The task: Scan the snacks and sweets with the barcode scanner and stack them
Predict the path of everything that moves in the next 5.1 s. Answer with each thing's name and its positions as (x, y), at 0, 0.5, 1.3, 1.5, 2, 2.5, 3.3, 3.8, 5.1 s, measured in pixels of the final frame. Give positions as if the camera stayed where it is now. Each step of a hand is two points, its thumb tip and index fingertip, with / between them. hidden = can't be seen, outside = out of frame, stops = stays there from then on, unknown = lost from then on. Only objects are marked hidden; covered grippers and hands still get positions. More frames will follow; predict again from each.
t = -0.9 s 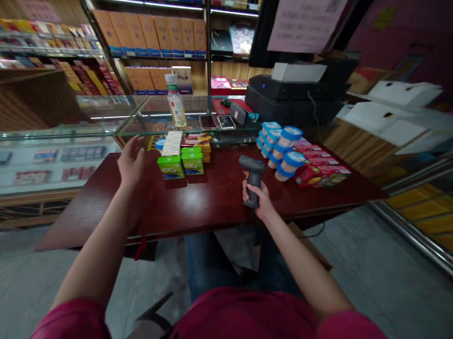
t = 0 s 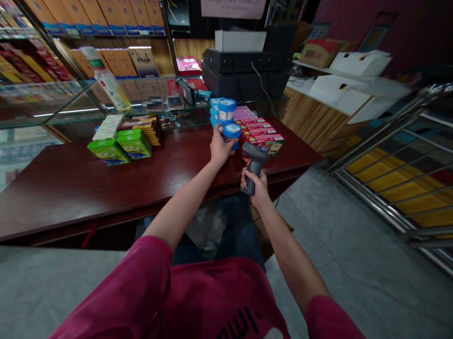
black handheld barcode scanner: (253, 165) (211, 147) (199, 150) (199, 150) (196, 149) (160, 143) (160, 149) (169, 145) (247, 167)
round snack cup with blue lid: (231, 134) (184, 135) (176, 138) (176, 139) (171, 147) (46, 154) (94, 121) stops
left hand: (237, 141)/(222, 122) (181, 134)/(186, 134) (175, 136)/(177, 134) (175, 138)/(174, 132) (174, 151)/(173, 137) (59, 159)/(55, 147) (106, 126)/(87, 115) (108, 133)/(95, 123) (226, 153)/(228, 136)
right hand: (244, 171)/(246, 160) (206, 152)/(207, 150) (192, 155)/(194, 153) (191, 156)/(194, 153) (188, 154)/(192, 150) (153, 151)/(159, 147) (151, 154)/(161, 154) (161, 151)/(167, 149) (236, 173)/(242, 166)

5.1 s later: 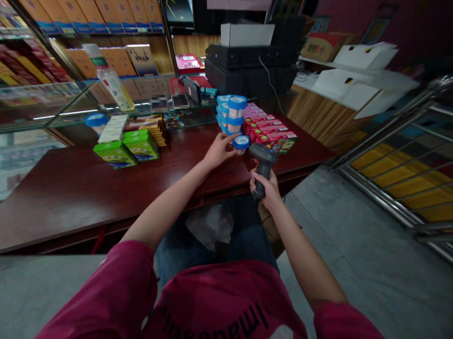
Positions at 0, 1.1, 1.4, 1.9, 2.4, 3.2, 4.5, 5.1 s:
black handheld barcode scanner: (263, 167) (218, 150) (220, 149) (213, 147) (153, 134) (157, 138) (222, 139) (250, 142)
round snack cup with blue lid: (241, 144) (197, 137) (197, 138) (187, 128) (75, 100) (86, 111) stops
round snack cup with blue lid: (237, 106) (237, 106) (237, 106) (237, 106) (237, 106) (237, 106) (237, 106) (225, 101)
left hand: (237, 153)/(239, 135) (191, 132)/(189, 127) (193, 134)/(190, 127) (185, 128)/(178, 121) (84, 106)/(61, 94) (91, 117)/(76, 103) (193, 112)/(188, 92) (225, 98)/(220, 88)
right hand: (252, 173)/(256, 166) (211, 156)/(213, 152) (212, 155)/(214, 153) (203, 153)/(207, 150) (146, 141)/(149, 138) (150, 144)/(153, 142) (213, 144)/(214, 138) (239, 148)/(240, 145)

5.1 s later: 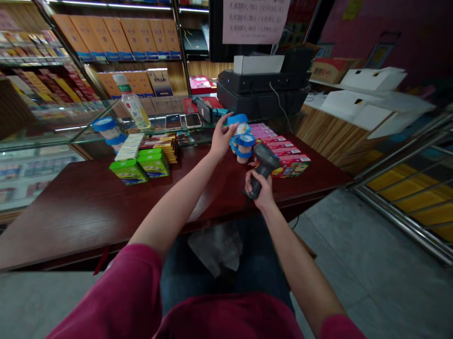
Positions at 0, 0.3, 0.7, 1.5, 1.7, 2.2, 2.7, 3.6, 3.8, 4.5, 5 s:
black handheld barcode scanner: (263, 166) (234, 170) (225, 174) (225, 173) (225, 172) (188, 168) (181, 172) (216, 167) (236, 164) (261, 168) (219, 161)
round snack cup with blue lid: (238, 124) (209, 145) (202, 156) (203, 156) (202, 155) (65, 139) (111, 164) (114, 161) stops
round snack cup with blue lid: (246, 143) (246, 143) (246, 143) (246, 143) (246, 143) (246, 143) (246, 143) (246, 143) (246, 143) (244, 142) (196, 154)
left hand: (239, 122)/(233, 112) (205, 140)/(206, 140) (201, 153)/(197, 146) (198, 150)/(198, 149) (200, 149)/(198, 149) (69, 139)/(48, 129) (116, 160)/(107, 159) (99, 152)/(90, 140) (128, 135)/(123, 120) (241, 146)/(244, 138) (193, 149)/(190, 142)
right hand: (251, 172)/(252, 168) (226, 175)/(224, 170) (218, 179)/(215, 176) (218, 178)/(219, 177) (217, 179)/(219, 176) (180, 175)/(181, 169) (175, 178)/(175, 174) (208, 172)/(209, 168) (228, 169)/(230, 167) (250, 172)/(252, 167) (214, 166)/(211, 164)

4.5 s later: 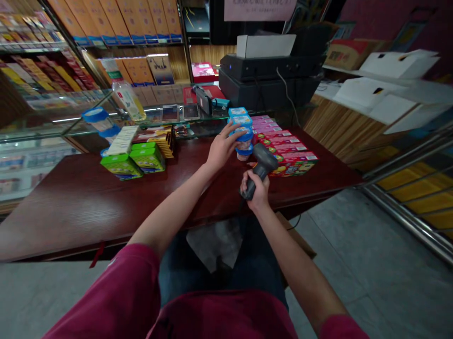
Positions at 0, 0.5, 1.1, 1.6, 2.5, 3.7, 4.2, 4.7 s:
black handheld barcode scanner: (260, 167) (214, 158) (213, 161) (205, 153) (185, 146) (235, 157) (249, 166) (249, 164)
round snack cup with blue lid: (243, 137) (193, 149) (194, 149) (177, 135) (97, 147) (101, 145) stops
left hand: (239, 141)/(244, 132) (189, 144)/(186, 136) (191, 145)/(191, 141) (170, 132)/(166, 120) (104, 148)/(87, 141) (190, 146)/(186, 134) unknown
right hand: (247, 171)/(251, 166) (209, 164)/(207, 161) (205, 165)/(207, 164) (199, 153)/(196, 153) (181, 143)/(178, 143) (226, 164)/(226, 157) (240, 171)/(240, 166) (239, 170)/(240, 165)

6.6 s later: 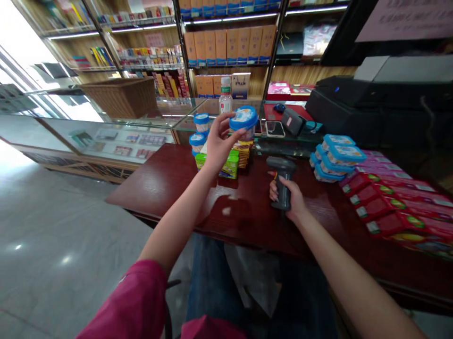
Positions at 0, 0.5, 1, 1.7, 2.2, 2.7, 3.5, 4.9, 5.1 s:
black handheld barcode scanner: (283, 177) (270, 169) (276, 172) (371, 204) (360, 202) (318, 189) (320, 192) (268, 182) (268, 182)
round snack cup with blue lid: (243, 122) (193, 128) stops
square snack tub with light blue lid: (346, 155) (346, 155) (346, 155) (344, 155) (304, 154) (275, 162) (283, 169) (191, 165) (191, 164)
left hand: (243, 130)/(233, 114) (196, 132)/(188, 122) (197, 134)/(188, 119) (332, 165)/(343, 147) (296, 155)/(298, 152) (268, 153)/(275, 157) (283, 162)/(281, 160) (195, 174)/(187, 160) (195, 172)/(189, 159)
right hand: (279, 177)/(271, 175) (268, 167)/(260, 168) (270, 172)/(267, 167) (351, 205)/(351, 195) (346, 204)/(339, 193) (309, 194)/(301, 187) (312, 198)/(307, 191) (259, 187)/(258, 181) (260, 187)/(259, 181)

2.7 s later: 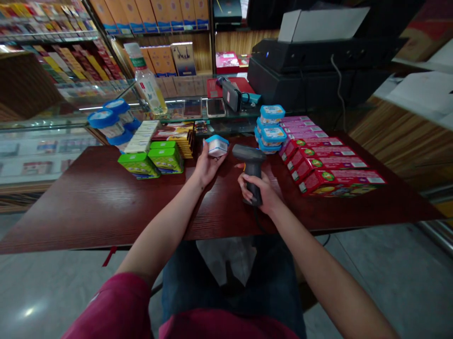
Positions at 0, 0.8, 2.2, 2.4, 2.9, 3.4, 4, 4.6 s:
black handheld barcode scanner: (251, 168) (254, 171) (204, 172) (205, 172) (228, 169) (291, 165) (276, 170) (262, 174)
square snack tub with light blue lid: (217, 146) (222, 153) (120, 171) stops
square snack tub with light blue lid: (273, 137) (273, 137) (273, 137) (273, 137) (273, 137) (273, 136) (231, 142) (217, 145)
left hand: (207, 138)/(217, 140) (219, 145)/(220, 143) (129, 180)/(114, 166) (129, 178)/(116, 163) (130, 175)/(104, 152) (263, 152)/(271, 132) (226, 139)/(232, 139) (210, 141)/(218, 140)
right hand: (243, 176)/(239, 168) (245, 179)/(244, 172) (195, 181)/(198, 173) (196, 180)/(198, 173) (217, 175)/(220, 168) (275, 169)/(282, 163) (265, 178)/(261, 168) (253, 185)/(247, 175)

